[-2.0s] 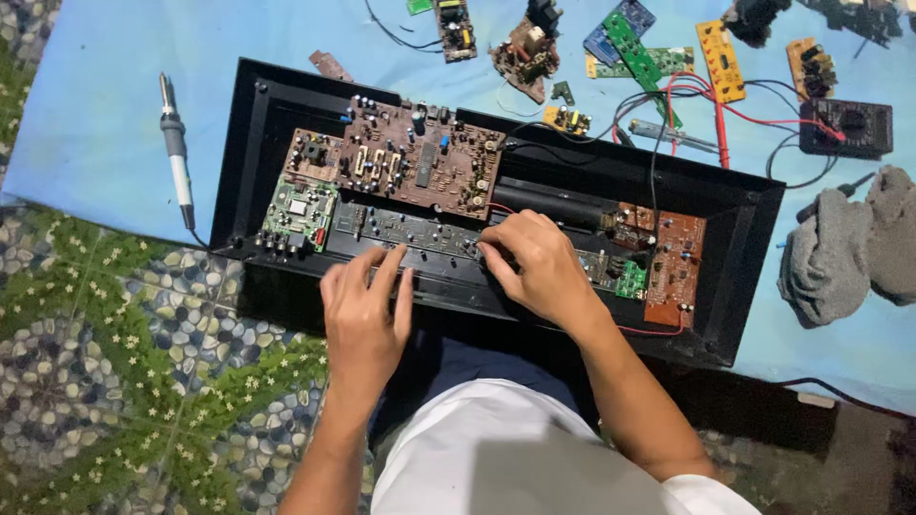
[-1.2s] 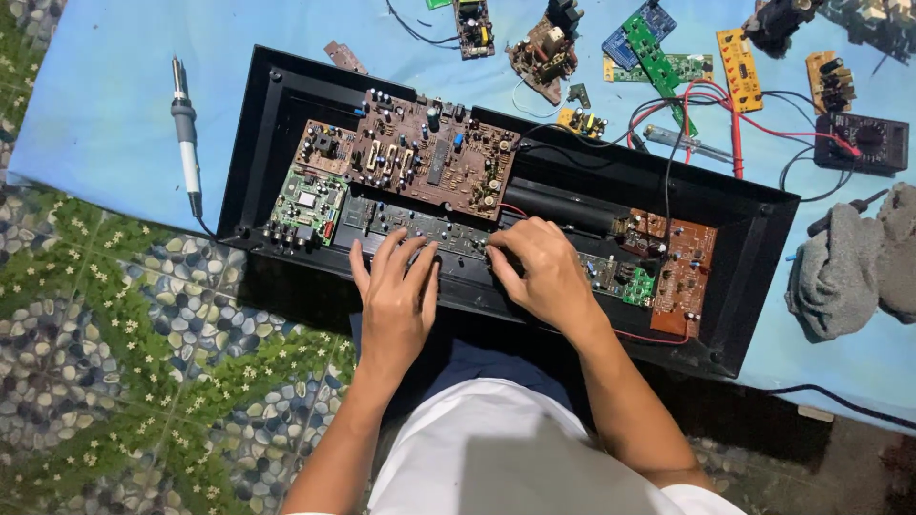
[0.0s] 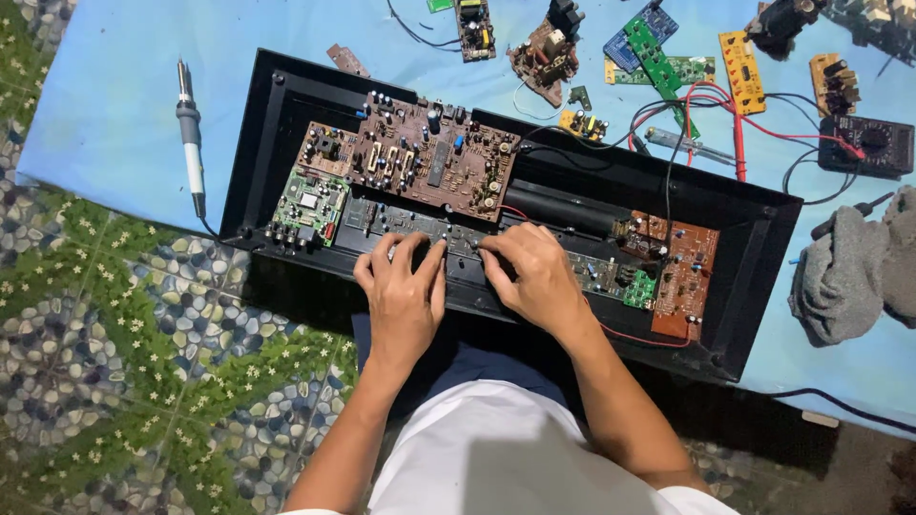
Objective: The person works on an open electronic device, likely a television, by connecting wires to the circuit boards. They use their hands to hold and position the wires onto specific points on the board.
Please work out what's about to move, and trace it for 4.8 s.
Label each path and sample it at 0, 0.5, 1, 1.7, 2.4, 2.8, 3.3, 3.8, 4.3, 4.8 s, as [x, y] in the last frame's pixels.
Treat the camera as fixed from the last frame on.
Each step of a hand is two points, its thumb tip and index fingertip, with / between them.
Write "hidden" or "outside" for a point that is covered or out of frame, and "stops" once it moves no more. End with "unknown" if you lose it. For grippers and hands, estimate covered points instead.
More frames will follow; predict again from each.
thin red and black wire: [603, 326] [601, 325] [594, 318] [585, 304] [578, 292] [575, 293] [572, 290] stops
right hand: [483, 251]/[481, 245] [483, 255]/[478, 250] [481, 255]/[475, 249] [474, 250]/[473, 244] [473, 244]/[474, 242] [471, 241]/[472, 239] [471, 239]/[474, 240] [470, 233]/[472, 238] [466, 238]/[470, 243] [465, 249]/[470, 244]

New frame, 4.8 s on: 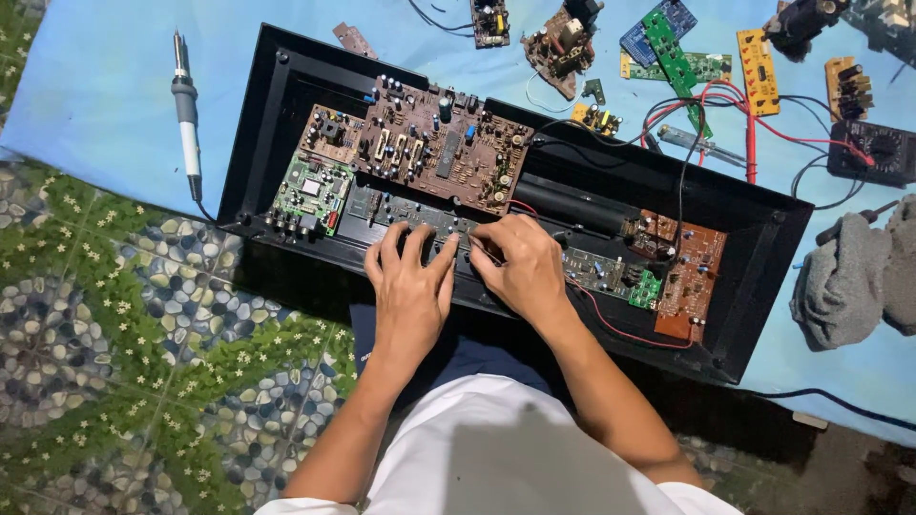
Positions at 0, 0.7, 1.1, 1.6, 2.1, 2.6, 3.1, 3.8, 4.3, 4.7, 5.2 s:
thin red and black wire: [575, 285] [572, 283] [570, 283] [572, 283] [570, 286] [533, 217] [543, 228] stops
left hand: [450, 260]/[458, 240] [450, 260]/[458, 240] [450, 259]/[458, 241] [451, 261]/[457, 241] [451, 262]/[456, 236] [453, 264]/[461, 232] [500, 260]/[506, 243] [479, 259]/[484, 253] [472, 254]/[477, 252] [473, 255]/[482, 244] [503, 262]/[511, 256]
right hand: [472, 241]/[477, 236] [471, 236]/[473, 228] [470, 235]/[471, 228] [471, 239]/[470, 231] [469, 239]/[467, 233] [493, 264]/[489, 229] [511, 269]/[508, 240] [519, 267]/[514, 256] [509, 266]/[508, 263] [514, 261]/[514, 259] [518, 261]/[517, 258]

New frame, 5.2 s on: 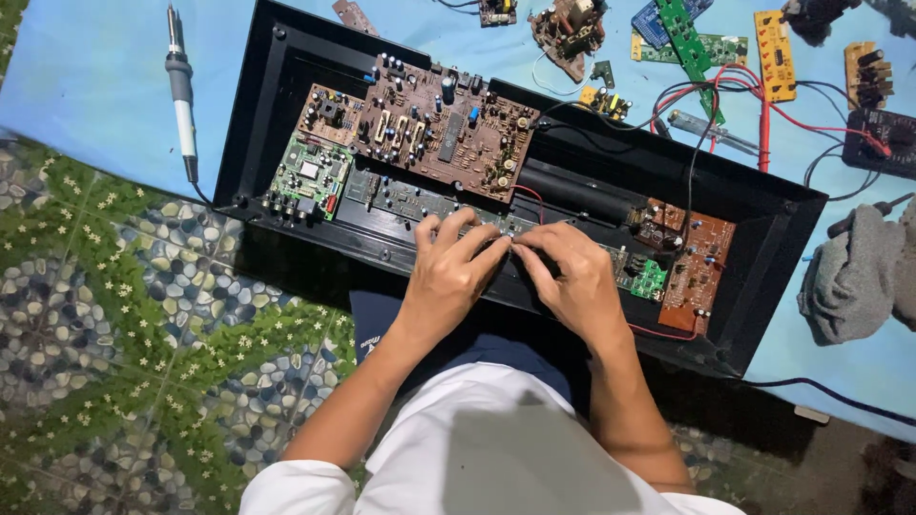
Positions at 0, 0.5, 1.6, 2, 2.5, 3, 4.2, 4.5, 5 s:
thin red and black wire: [541, 217] [547, 234] [550, 241] stops
right hand: [518, 247]/[518, 243] [558, 246]/[556, 240] [562, 250]/[560, 244] [559, 249]/[557, 244] [558, 250]/[554, 245] [558, 251]/[554, 246] [552, 255]/[550, 247] stops

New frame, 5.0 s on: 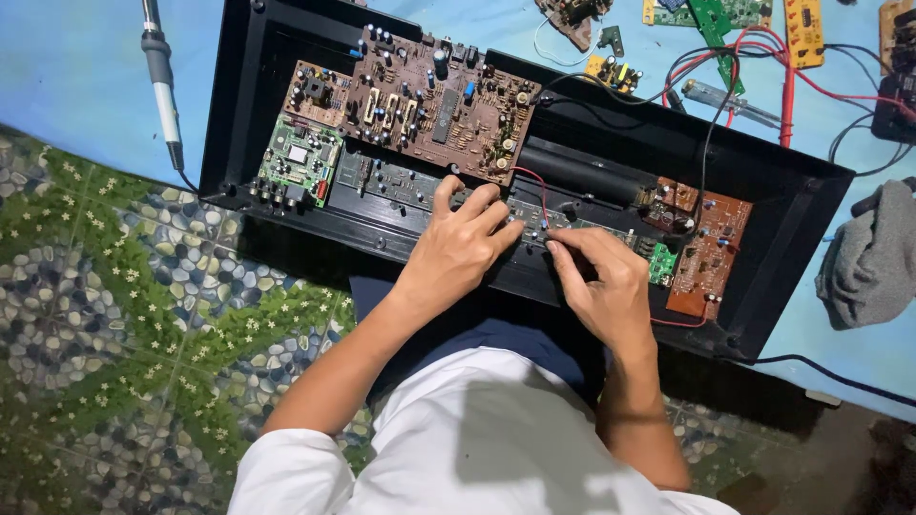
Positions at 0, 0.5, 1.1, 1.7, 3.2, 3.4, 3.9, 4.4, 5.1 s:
left hand: [512, 226]/[516, 227] [511, 223]/[514, 228] [495, 241]/[509, 238] [495, 241]/[505, 238] [491, 223]/[508, 219] [493, 224]/[510, 221] [499, 221]/[512, 219] [503, 220]/[513, 218] [507, 221]/[515, 219]
right hand: [552, 243]/[550, 236] [551, 243]/[549, 235] [509, 240]/[509, 230] [524, 239]/[519, 242] [566, 238]/[568, 246] stops

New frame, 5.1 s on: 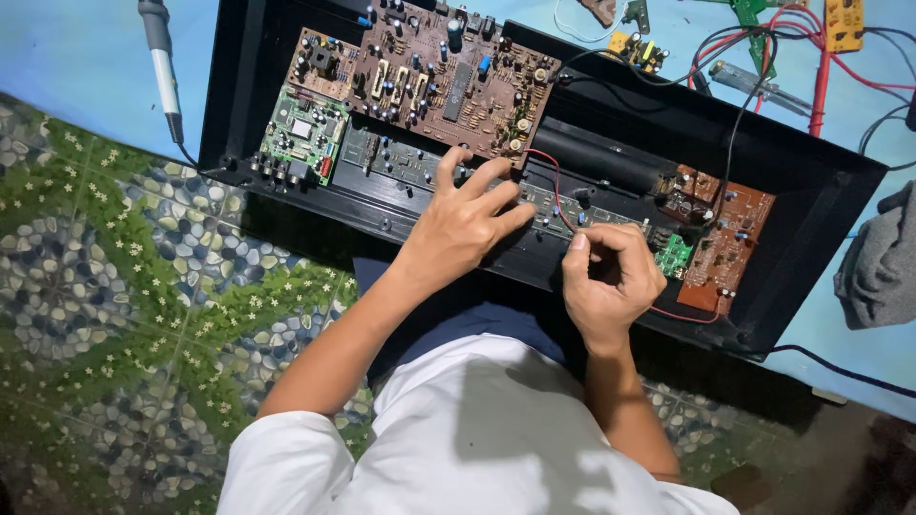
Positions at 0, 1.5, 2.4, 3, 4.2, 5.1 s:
thin red and black wire: [572, 229] [571, 229] [570, 228] [558, 207] stops
right hand: [581, 228]/[581, 236] [580, 229]/[581, 237] [578, 227]/[579, 235] [551, 224]/[559, 210] [548, 223]/[550, 228] [547, 231]/[548, 228]

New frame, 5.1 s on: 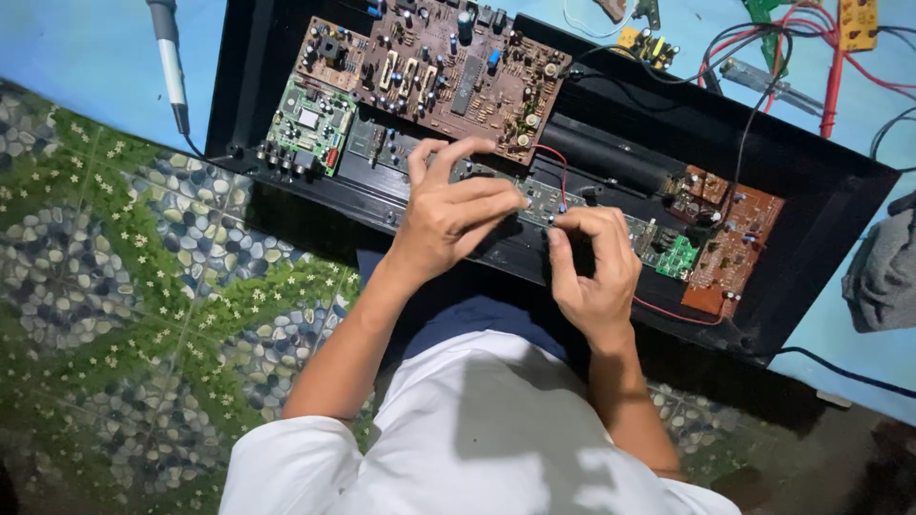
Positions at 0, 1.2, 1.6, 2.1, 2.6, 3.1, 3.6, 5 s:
thin red and black wire: [563, 205] [563, 205] [564, 207] [567, 211] [569, 212] [583, 230] [595, 240] [590, 234]
right hand: [556, 228]/[557, 225] [537, 225]/[538, 219] [539, 225]/[539, 228] [556, 228]/[553, 232] [562, 227]/[557, 229] [593, 234]/[594, 234] [603, 241]/[605, 244] [597, 237]/[598, 240]

